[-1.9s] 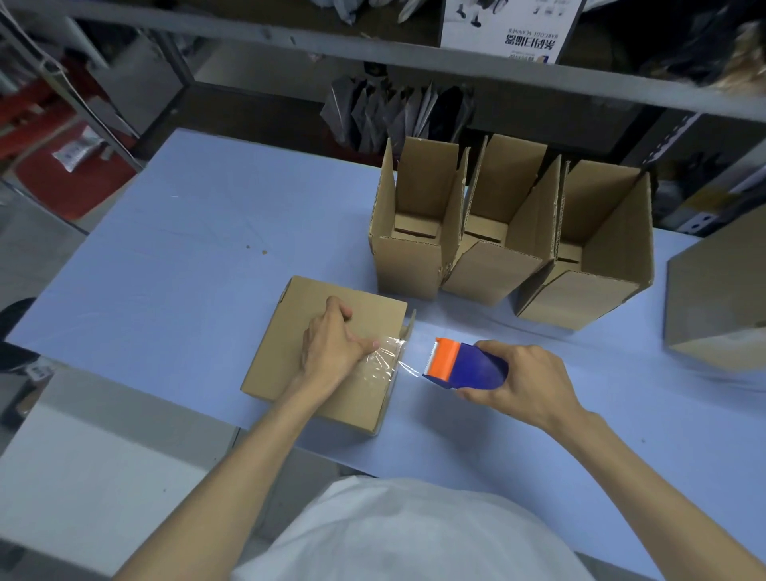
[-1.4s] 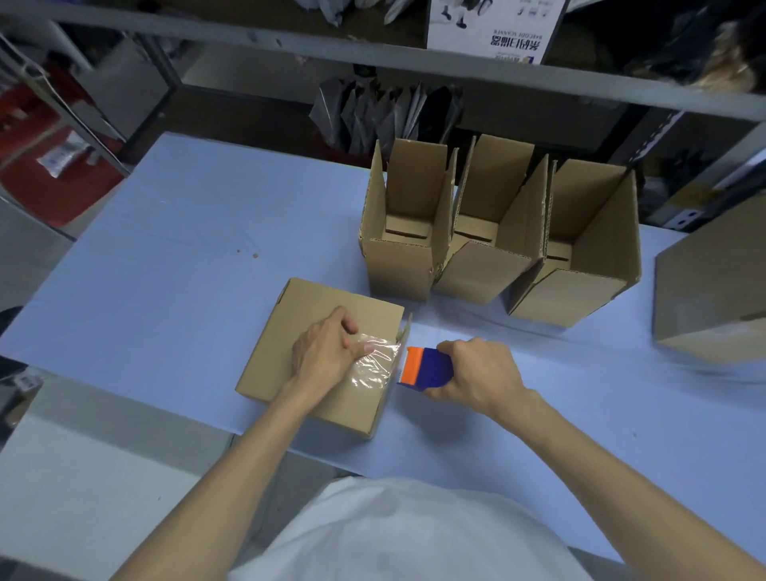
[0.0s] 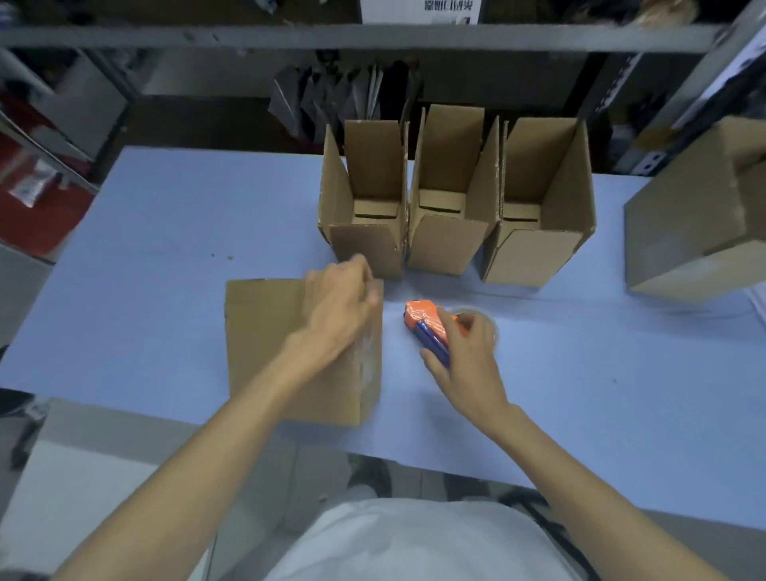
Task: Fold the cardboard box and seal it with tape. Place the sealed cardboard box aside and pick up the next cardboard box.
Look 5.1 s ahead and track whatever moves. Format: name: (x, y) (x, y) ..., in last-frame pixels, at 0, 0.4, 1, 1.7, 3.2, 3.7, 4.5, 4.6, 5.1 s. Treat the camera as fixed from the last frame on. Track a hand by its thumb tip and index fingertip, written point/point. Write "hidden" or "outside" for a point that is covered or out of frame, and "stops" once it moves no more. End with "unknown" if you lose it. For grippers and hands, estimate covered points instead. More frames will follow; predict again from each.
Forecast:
orange and blue tape dispenser: (443, 331) (453, 334) (469, 338) stops
small brown cardboard box: (304, 350) (371, 335) (366, 339) (369, 366) (397, 374) (526, 281) (663, 204) (651, 200) (612, 213)
left hand: (365, 285)/(361, 278) (339, 314)/(312, 310) (332, 325)/(317, 320) (339, 317)/(307, 284) (320, 282)/(352, 303) (459, 282)/(481, 277) (678, 154)/(661, 142) (667, 151)/(655, 130) (614, 184)/(617, 159)
right hand: (424, 351)/(437, 312) (373, 336)/(433, 307) (379, 306)/(422, 294) (349, 336)/(357, 324) (425, 352)/(413, 307) (633, 255)/(663, 206) outside (763, 176)/outside (693, 198)/(694, 167)

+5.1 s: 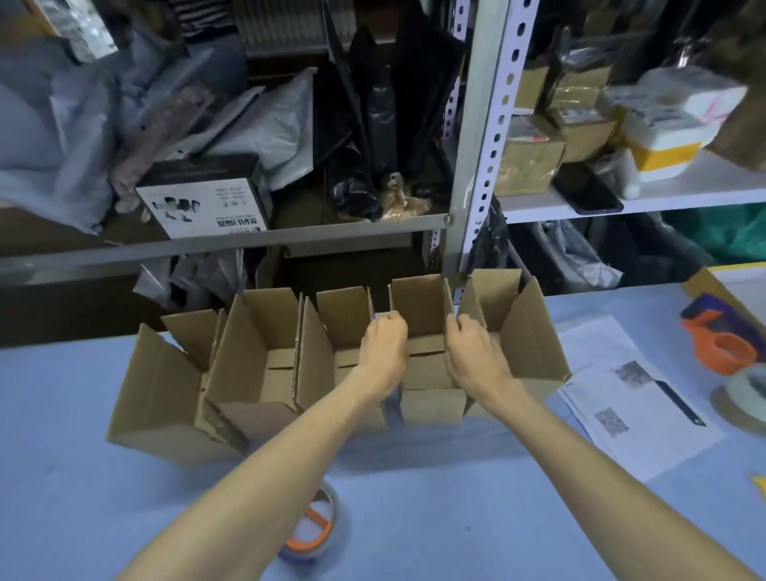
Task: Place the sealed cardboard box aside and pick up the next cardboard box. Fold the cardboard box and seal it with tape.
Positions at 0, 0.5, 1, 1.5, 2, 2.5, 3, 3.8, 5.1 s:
orange and blue tape dispenser: (310, 525) (310, 525) (310, 525) (310, 525) (310, 525) (310, 525) (310, 525) (290, 510) (197, 569)
small brown cardboard box: (336, 353) (344, 367) (343, 370) (252, 483) outside outside outside outside outside
left hand: (394, 342)/(393, 319) (369, 326)/(373, 320) (326, 389)/(341, 380) (235, 409)/(255, 392) outside/(104, 477) (150, 552)/(173, 504) (176, 512)/(177, 524) (165, 572)/(161, 496) (147, 550)/(142, 565)
right hand: (455, 344)/(449, 319) (442, 340)/(442, 326) (425, 404)/(405, 375) (279, 466)/(275, 450) (129, 534)/(165, 505) (177, 547)/(164, 549) (172, 537)/(177, 539) (264, 544)/(288, 507) outside/(194, 554)

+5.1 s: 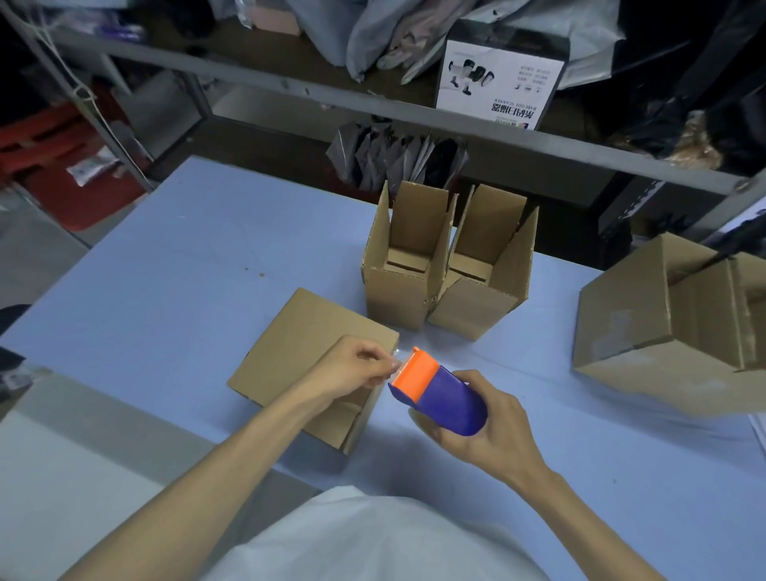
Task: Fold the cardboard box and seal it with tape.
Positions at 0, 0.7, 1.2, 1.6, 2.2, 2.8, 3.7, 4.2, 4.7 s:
orange and blue tape dispenser: (440, 394) (432, 384) (452, 400) (441, 401) (443, 400) (434, 401) (449, 397) (462, 394) (454, 381)
left hand: (398, 363)/(395, 371) (372, 365)/(382, 372) (354, 361)/(354, 368) (349, 359)/(352, 363) (355, 354)/(339, 329) (357, 362)/(331, 353) (376, 385)/(388, 396) (390, 342)/(400, 348) (407, 359)/(419, 362)
right hand: (419, 422)/(445, 383) (417, 417)/(434, 372) (447, 430)/(460, 397) (435, 433)/(448, 399) (437, 431)/(452, 398) (431, 429)/(448, 404) (448, 416)/(467, 404) (449, 427)/(462, 378) (436, 421)/(454, 356)

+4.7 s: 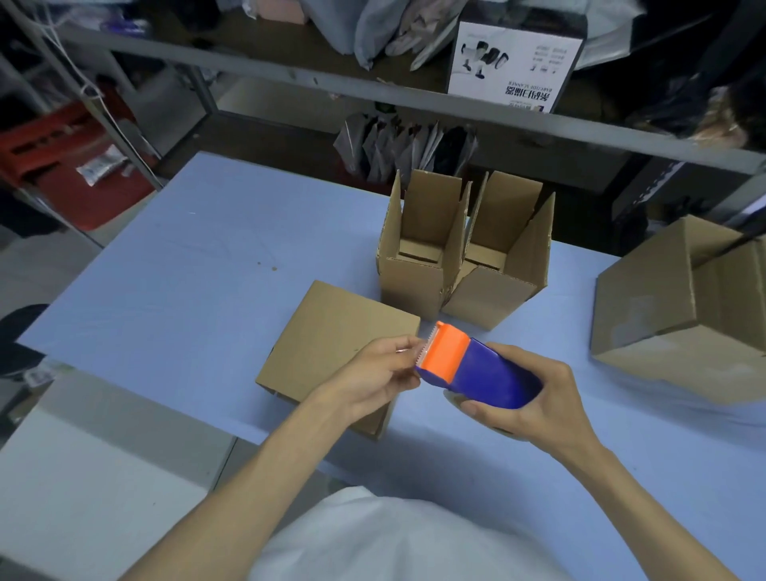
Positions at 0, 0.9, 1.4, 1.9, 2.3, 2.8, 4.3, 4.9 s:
orange and blue tape dispenser: (478, 369) (436, 379) (471, 393) (468, 397) (465, 395) (460, 391) (501, 372) (501, 372)
small brown cardboard box: (337, 353) (337, 353) (337, 353) (340, 358) (340, 359) (339, 361) (346, 358) (404, 396)
left hand: (427, 349)/(439, 351) (386, 358)/(388, 365) (371, 354)/(362, 364) (374, 365)/(368, 365) (375, 367)/(365, 368) (376, 364)/(344, 348) (418, 357)/(422, 312) (397, 369)/(354, 323)
right hand: (460, 409)/(476, 345) (437, 423)/(442, 361) (473, 430)/(475, 390) (469, 432)/(476, 397) (469, 428)/(478, 399) (462, 419)/(473, 396) (402, 397)/(392, 429) (399, 387)/(443, 330)

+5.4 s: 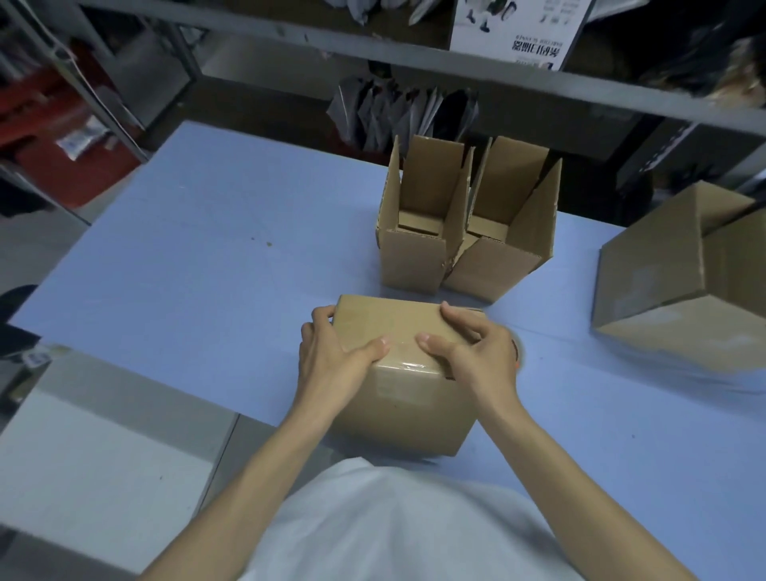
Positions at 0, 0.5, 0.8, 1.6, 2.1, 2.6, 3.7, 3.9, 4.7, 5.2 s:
orange and blue tape dispenser: (517, 349) (517, 349) (517, 349) (517, 349) (517, 349) (517, 349) (517, 349) (517, 349) (517, 349) (488, 344)
small brown cardboard box: (407, 375) (408, 366) (407, 366) (405, 361) (410, 328) (381, 333) (369, 342) (357, 363) (359, 366) (353, 345)
left hand: (385, 335)/(342, 306) (411, 346)/(404, 331) (400, 329)/(394, 336) (394, 318)/(397, 308) (371, 299)/(341, 264) (328, 313)/(351, 292) (389, 284)/(385, 248) (382, 305)/(370, 282) (410, 340)/(422, 335) (424, 369)/(408, 298)
right hand: (426, 328)/(439, 305) (410, 336)/(410, 333) (410, 335)/(411, 329) (423, 380)/(435, 292) (434, 394)/(457, 394) (443, 429)/(438, 400) (395, 345)/(403, 336) (401, 330)/(398, 323) (419, 347)/(421, 349) (456, 375)/(468, 359)

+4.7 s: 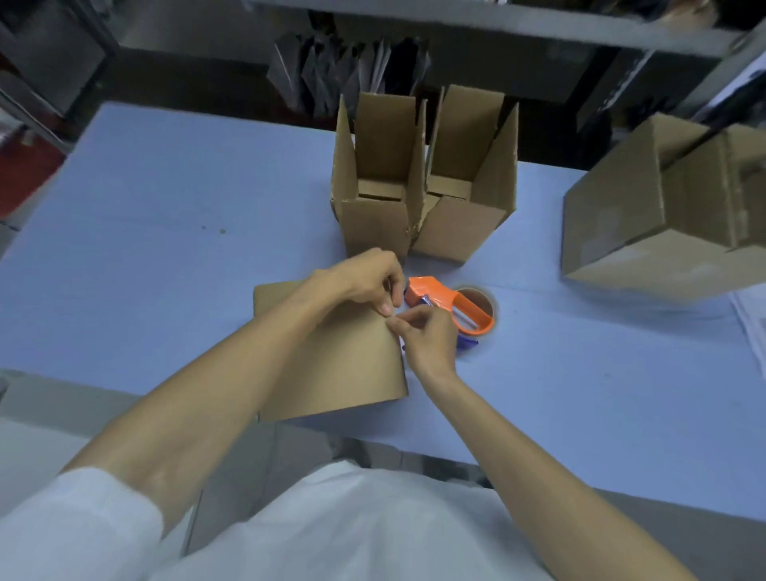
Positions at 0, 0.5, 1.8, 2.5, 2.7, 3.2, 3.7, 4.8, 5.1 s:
orange and blue tape dispenser: (455, 311) (454, 310) (448, 354) (424, 358) (443, 384) (460, 403) (446, 405) (447, 371) (466, 353)
small brown cardboard box: (332, 347) (322, 327) (305, 346) (305, 346) (305, 346) (305, 346) (309, 344) (314, 334) (314, 332)
left hand: (382, 313)/(393, 306) (400, 340)/(374, 270) (402, 297)/(405, 306) (349, 322)/(371, 328) (343, 318)/(343, 328) (363, 331)/(355, 340) (370, 341)/(344, 346) (363, 305)/(336, 314) (387, 322)/(350, 298)
right hand: (391, 319)/(394, 321) (432, 342)/(442, 324) (439, 377)/(462, 312) (412, 368)/(425, 322) (435, 393)/(444, 358) (434, 407)/(456, 380) (429, 405)/(451, 381) (431, 371)/(454, 347) (445, 360)/(469, 333)

